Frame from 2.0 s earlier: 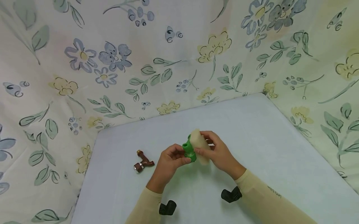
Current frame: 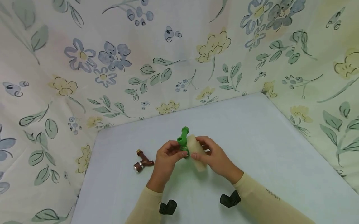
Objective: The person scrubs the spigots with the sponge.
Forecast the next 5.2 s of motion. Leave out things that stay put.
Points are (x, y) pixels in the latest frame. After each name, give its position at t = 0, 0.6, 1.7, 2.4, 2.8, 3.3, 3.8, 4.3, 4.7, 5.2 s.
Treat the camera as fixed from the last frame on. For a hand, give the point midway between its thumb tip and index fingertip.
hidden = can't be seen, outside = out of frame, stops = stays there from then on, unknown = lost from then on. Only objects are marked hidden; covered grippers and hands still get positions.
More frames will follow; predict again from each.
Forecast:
right hand: (193, 148) (194, 150) (193, 150) (191, 153) (190, 155) (193, 148) (192, 151) (189, 154) (190, 152) (191, 150)

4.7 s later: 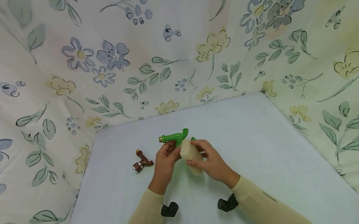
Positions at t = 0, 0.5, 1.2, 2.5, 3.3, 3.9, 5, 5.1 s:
beige sponge: (191, 156) (194, 155) (192, 154) (192, 151) (196, 148) (193, 151) stops
right hand: (189, 152) (190, 150) (189, 150) (190, 147) (194, 143) (191, 149) stops

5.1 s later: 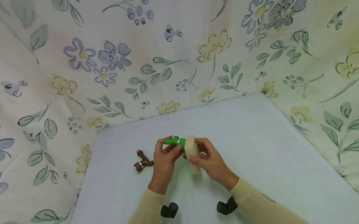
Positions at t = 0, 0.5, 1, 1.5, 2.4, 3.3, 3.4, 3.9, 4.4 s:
beige sponge: (192, 153) (190, 156) (200, 153) (201, 152) (212, 150) (224, 152) (224, 152) (218, 152) (206, 154)
green spigot: (176, 141) (171, 137) (156, 137) (157, 147) stops
green spigot: (185, 156) (185, 156) (185, 156) (185, 156) (185, 156) (200, 150) (201, 150) (201, 150) (195, 145)
left hand: (175, 142) (169, 138) (156, 143) (156, 153) (180, 140) (205, 152) (205, 151) (201, 143) (193, 141)
right hand: (191, 150) (189, 154) (198, 150) (200, 150) (212, 147) (223, 149) (223, 149) (217, 149) (203, 152)

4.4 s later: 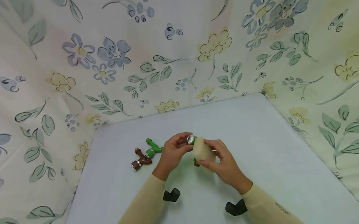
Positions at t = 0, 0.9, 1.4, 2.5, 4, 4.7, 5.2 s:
beige sponge: (204, 154) (207, 151) (200, 158) (203, 153) (198, 158) (204, 153) (205, 153)
green spigot: (194, 144) (194, 154) (189, 143) (192, 148) (189, 140) (188, 156) (188, 156)

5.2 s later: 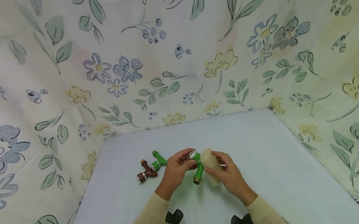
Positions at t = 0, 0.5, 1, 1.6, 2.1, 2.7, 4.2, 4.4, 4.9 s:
beige sponge: (211, 166) (204, 174) (206, 170) (206, 171) (202, 174) (209, 164) (207, 166) (204, 170) (206, 167)
green spigot: (198, 165) (194, 157) (195, 163) (194, 161) (193, 155) (196, 160) (194, 159) (193, 156) (194, 159)
left hand: (194, 157) (192, 154) (193, 157) (192, 156) (187, 152) (189, 156) stops
right hand: (209, 161) (203, 171) (205, 167) (205, 168) (200, 172) (207, 162) (206, 164) (203, 168) (205, 164)

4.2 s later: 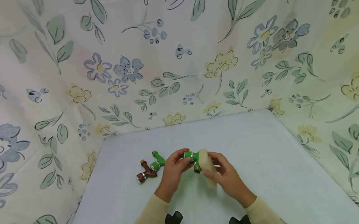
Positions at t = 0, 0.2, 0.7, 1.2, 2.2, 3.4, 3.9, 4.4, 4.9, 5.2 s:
beige sponge: (207, 166) (205, 170) (206, 167) (210, 164) (205, 168) (209, 162) (212, 160) (208, 164) (205, 168) (205, 168)
left hand: (189, 155) (188, 154) (189, 156) (190, 157) (188, 156) (189, 157) (190, 159) (188, 157) (189, 156) (194, 161)
right hand: (206, 164) (203, 168) (206, 164) (208, 161) (204, 164) (207, 160) (211, 156) (206, 161) (204, 165) (204, 165)

